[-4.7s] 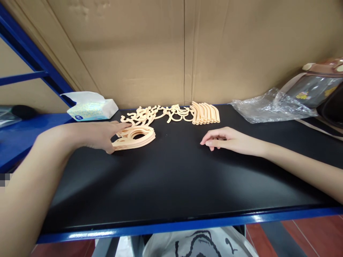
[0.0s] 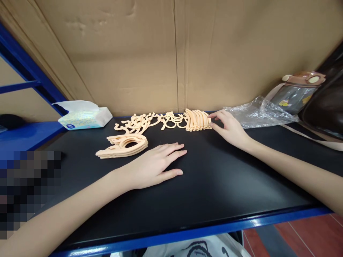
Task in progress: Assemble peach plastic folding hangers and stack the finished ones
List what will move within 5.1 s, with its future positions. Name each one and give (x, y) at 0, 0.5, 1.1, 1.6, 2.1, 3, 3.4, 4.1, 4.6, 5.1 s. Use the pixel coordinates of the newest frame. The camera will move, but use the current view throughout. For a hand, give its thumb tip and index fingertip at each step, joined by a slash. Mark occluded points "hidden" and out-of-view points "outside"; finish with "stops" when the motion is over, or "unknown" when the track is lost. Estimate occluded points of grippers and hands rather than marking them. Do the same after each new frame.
pair of curved peach hanger arms: (207, 119) (207, 118) (207, 117) (207, 118) (209, 117) (213, 117) (217, 119) (209, 111) (182, 152) (182, 151)
single curved peach hanger arm: hidden hidden hidden hidden hidden (206, 119) (208, 119) (209, 156) (209, 156) (213, 147)
right hand: (210, 124)/(208, 119) (206, 127)/(203, 123) (205, 129)/(203, 122) (206, 126)/(204, 116) (206, 127)/(206, 125) (212, 123)/(216, 124) (226, 123)/(225, 118) (223, 115)/(220, 109) (193, 155)/(192, 151) (209, 142)/(215, 144)

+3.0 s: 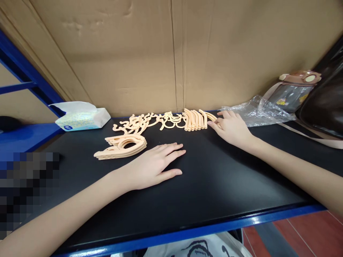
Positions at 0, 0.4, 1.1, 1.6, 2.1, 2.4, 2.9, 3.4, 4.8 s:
pair of curved peach hanger arms: (211, 116) (215, 118) (207, 110) (181, 152) (181, 151) (181, 152) (181, 151) (181, 152) (181, 148)
single curved peach hanger arm: (204, 119) (206, 119) (207, 156) (207, 156) (212, 147) (214, 128) (207, 121) (205, 119) (203, 121)
right hand: (210, 123)/(215, 124) (224, 122)/(223, 118) (221, 115)/(218, 109) (192, 154)/(191, 151) (208, 142)/(213, 144) (212, 124)/(213, 125) (207, 128)/(207, 130) (206, 128)/(206, 128) (198, 148)/(195, 148)

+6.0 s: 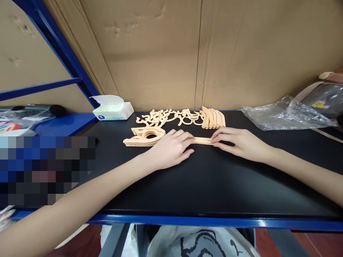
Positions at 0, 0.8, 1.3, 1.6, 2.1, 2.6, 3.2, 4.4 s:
pair of wavy peach hanger pieces: (143, 120) (143, 120) (143, 120) (143, 120) (141, 120) (141, 107) (216, 166) (200, 153)
left hand: (194, 151)/(195, 142) (141, 114)/(147, 114) (144, 121)/(149, 119) (145, 121)/(145, 123) (142, 119)/(140, 121) (139, 109)/(137, 112) (208, 166)/(218, 162) (187, 143)/(186, 139)

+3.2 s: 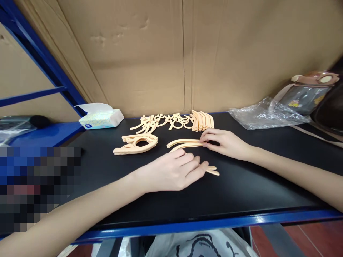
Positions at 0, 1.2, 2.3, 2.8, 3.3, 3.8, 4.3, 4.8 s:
pair of wavy peach hanger pieces: (204, 168) (190, 156) stops
left hand: (196, 169)/(206, 164) (176, 147)/(176, 144) (179, 158)/(184, 149) (180, 158)/(187, 149) (180, 164)/(186, 157) (179, 162)/(184, 159) (176, 143)/(176, 136) (179, 126)/(178, 127)
right hand: (204, 145)/(200, 145) (206, 145)/(198, 143) (204, 156)/(199, 149) (201, 161)/(199, 160) (203, 160)/(198, 158) (202, 156)/(196, 156) (203, 156)/(196, 156) (207, 154)/(201, 155)

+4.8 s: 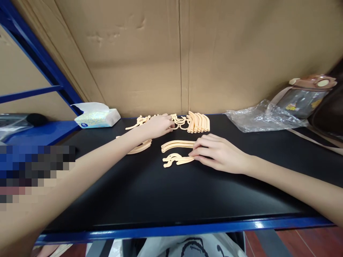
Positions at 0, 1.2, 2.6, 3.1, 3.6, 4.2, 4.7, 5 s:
pair of curved peach hanger arms: (180, 144) (180, 144) (180, 144) (180, 144) (180, 144) (183, 150) (181, 155) (181, 155)
pair of wavy peach hanger pieces: (178, 160) (187, 157) (183, 166) (184, 164) (186, 165) (185, 142) (177, 141) (176, 141)
peach plastic hanger hook: (173, 126) (197, 178) (196, 134) (197, 133) (195, 140) (200, 141) (193, 147) (193, 146)
left hand: (173, 127)/(172, 129) (188, 179)/(189, 182) (179, 172)/(179, 169) (177, 168)/(180, 166) (180, 167)/(185, 165) (174, 148)/(182, 143) (176, 143)/(176, 142) (176, 142)/(174, 143)
right hand: (197, 158)/(192, 158) (199, 151)/(194, 143) (199, 140)/(205, 146) (201, 137)/(200, 142) (195, 146)/(204, 147) (201, 151)/(205, 150) (202, 157)/(204, 153) (202, 156)/(204, 154)

